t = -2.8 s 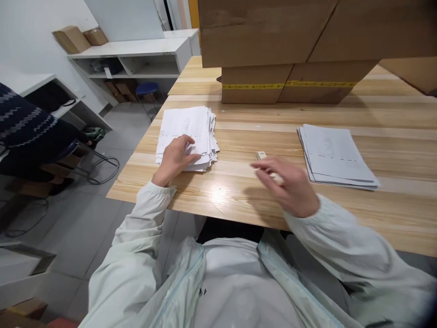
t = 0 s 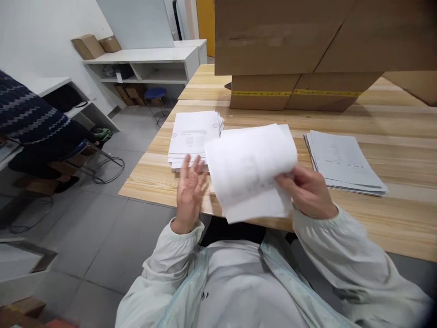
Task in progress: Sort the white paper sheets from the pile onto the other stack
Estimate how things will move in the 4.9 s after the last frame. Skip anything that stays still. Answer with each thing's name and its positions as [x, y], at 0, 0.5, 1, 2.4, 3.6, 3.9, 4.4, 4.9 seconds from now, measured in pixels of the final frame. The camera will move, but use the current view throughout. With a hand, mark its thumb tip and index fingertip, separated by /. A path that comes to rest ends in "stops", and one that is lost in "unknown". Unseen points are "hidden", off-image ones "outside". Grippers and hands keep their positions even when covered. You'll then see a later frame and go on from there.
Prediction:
white sheet with printed table: [249, 169] [277, 226] hidden [257, 171] [309, 221] [308, 222] [304, 235] [338, 241]
white sheet with oval stamp: [263, 202] [267, 185] [253, 189] [259, 175] hidden hidden hidden hidden
left hand: [198, 173]/[195, 155] [250, 186]/[257, 184] [233, 174]/[243, 169] [240, 176]/[232, 177] [294, 217]/[290, 196] [293, 216]/[290, 195] [291, 215]/[292, 196] [314, 238]/[322, 215]
right hand: [272, 175]/[269, 177] [297, 209]/[291, 215] unknown

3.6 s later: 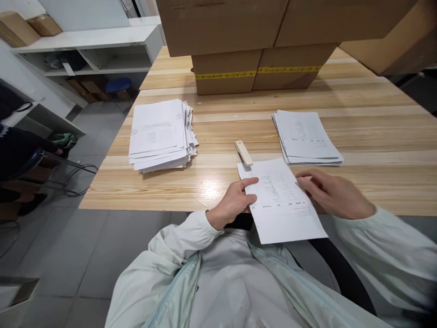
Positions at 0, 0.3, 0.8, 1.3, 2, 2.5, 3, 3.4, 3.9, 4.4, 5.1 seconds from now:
white sheet with printed table: [280, 200] [279, 200] [277, 213] [303, 214] [301, 138] stops
white sheet with oval stamp: [156, 127] [156, 127] [156, 127] [156, 127] [156, 127] [156, 127] [155, 125] [156, 124] [158, 121] [148, 117] [151, 117]
left hand: [260, 200]/[259, 180] [260, 200]/[259, 179] [258, 199]/[261, 179] [276, 219]/[283, 195] [168, 148]/[173, 142] [171, 150]/[165, 138] [170, 146]/[166, 138] [160, 138]/[161, 143] [160, 127]/[160, 133] [162, 123]/[161, 132] [166, 130]/[159, 128]

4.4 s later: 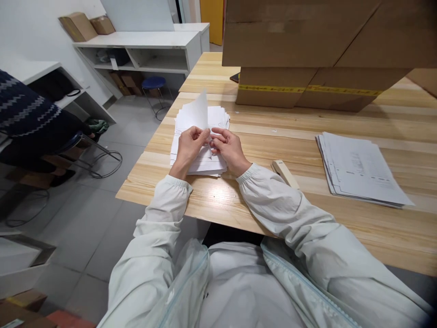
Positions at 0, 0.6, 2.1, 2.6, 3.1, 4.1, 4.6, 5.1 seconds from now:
white sheet with oval stamp: [193, 120] [196, 121] [306, 178] [388, 187] [337, 205] [394, 267] [345, 243] [336, 234]
white sheet with printed table: [216, 120] [217, 124] [258, 148] [273, 193] [273, 193] [401, 272] hidden hidden
left hand: [210, 130]/[206, 138] [210, 137]/[203, 133] [231, 175]/[247, 176] [254, 186]/[258, 176] [253, 183]/[258, 175] [334, 252]/[337, 231] [327, 250]/[302, 202] [334, 244]/[322, 222]
right hand: [213, 140]/[211, 130] [210, 143]/[210, 130] [289, 208]/[289, 201] [379, 214]/[352, 216] [362, 216]/[337, 214] [395, 255]/[357, 237] [360, 236]/[354, 249] unknown

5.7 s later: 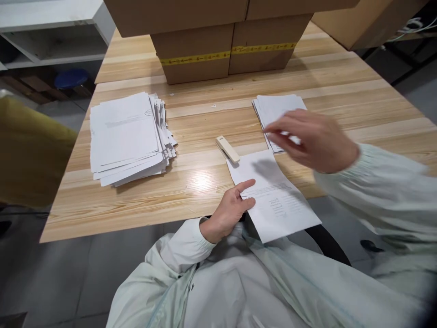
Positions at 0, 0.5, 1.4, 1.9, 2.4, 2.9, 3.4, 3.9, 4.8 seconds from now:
white sheet with oval stamp: [273, 195] [261, 200] [264, 203] [307, 133] [286, 121] [262, 108] stops
left hand: [260, 201]/[255, 181] [250, 196]/[247, 178] [252, 211]/[254, 188] [266, 189]/[283, 168] [167, 151]/[175, 143] [149, 159]/[142, 146] [148, 155]/[143, 144] [148, 153]/[144, 145] [143, 147]/[145, 150]
right hand: [267, 139]/[262, 138] [203, 139]/[205, 147] [240, 115]/[237, 117] [333, 148]/[332, 159] [308, 122]/[312, 127] [182, 148]/[178, 149] [160, 154]/[160, 155] [153, 153]/[158, 154] [153, 152]/[158, 154]

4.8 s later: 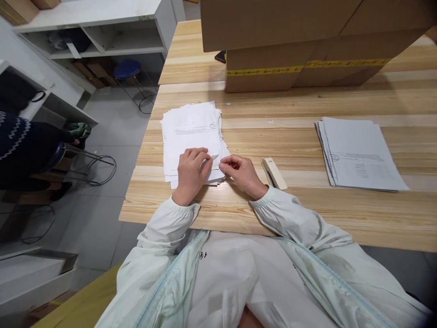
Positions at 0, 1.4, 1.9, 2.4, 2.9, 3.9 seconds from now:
white sheet with oval stamp: [193, 137] [220, 144] [237, 149] [257, 156] [281, 165] [268, 177]
white sheet with printed table: hidden [193, 138] [234, 162] [250, 162] [270, 167] [270, 181]
left hand: [210, 159]/[210, 161] [232, 186]/[237, 185] [217, 157]/[233, 155] [235, 164]/[240, 152] [248, 177]/[257, 173] [256, 185]/[247, 181]
right hand: [218, 165]/[219, 165] [235, 150]/[232, 159] unknown

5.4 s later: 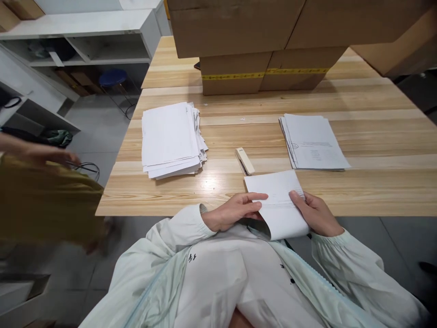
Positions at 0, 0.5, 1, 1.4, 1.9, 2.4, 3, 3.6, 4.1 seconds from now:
white sheet with oval stamp: [277, 202] [278, 197] [274, 201] [268, 193] [268, 192] [269, 194] [291, 160] [313, 139] [306, 138]
cream stapler: [245, 161] [245, 161] [242, 153] [240, 148] [241, 146] stops
left hand: [269, 204]/[271, 198] [265, 204]/[265, 187] [259, 197]/[260, 181] [252, 186]/[256, 172] [252, 184]/[261, 170] [255, 188]/[260, 174] [269, 171]/[276, 154] [215, 159]/[217, 150] [182, 160]/[178, 148]
right hand: [289, 195]/[287, 203] [292, 182]/[292, 190] [237, 152]/[232, 147] [233, 134]/[230, 135] [230, 132]/[229, 139] [236, 127]/[234, 126] [309, 168]/[303, 168] [336, 135]/[341, 138] [200, 155]/[201, 153]

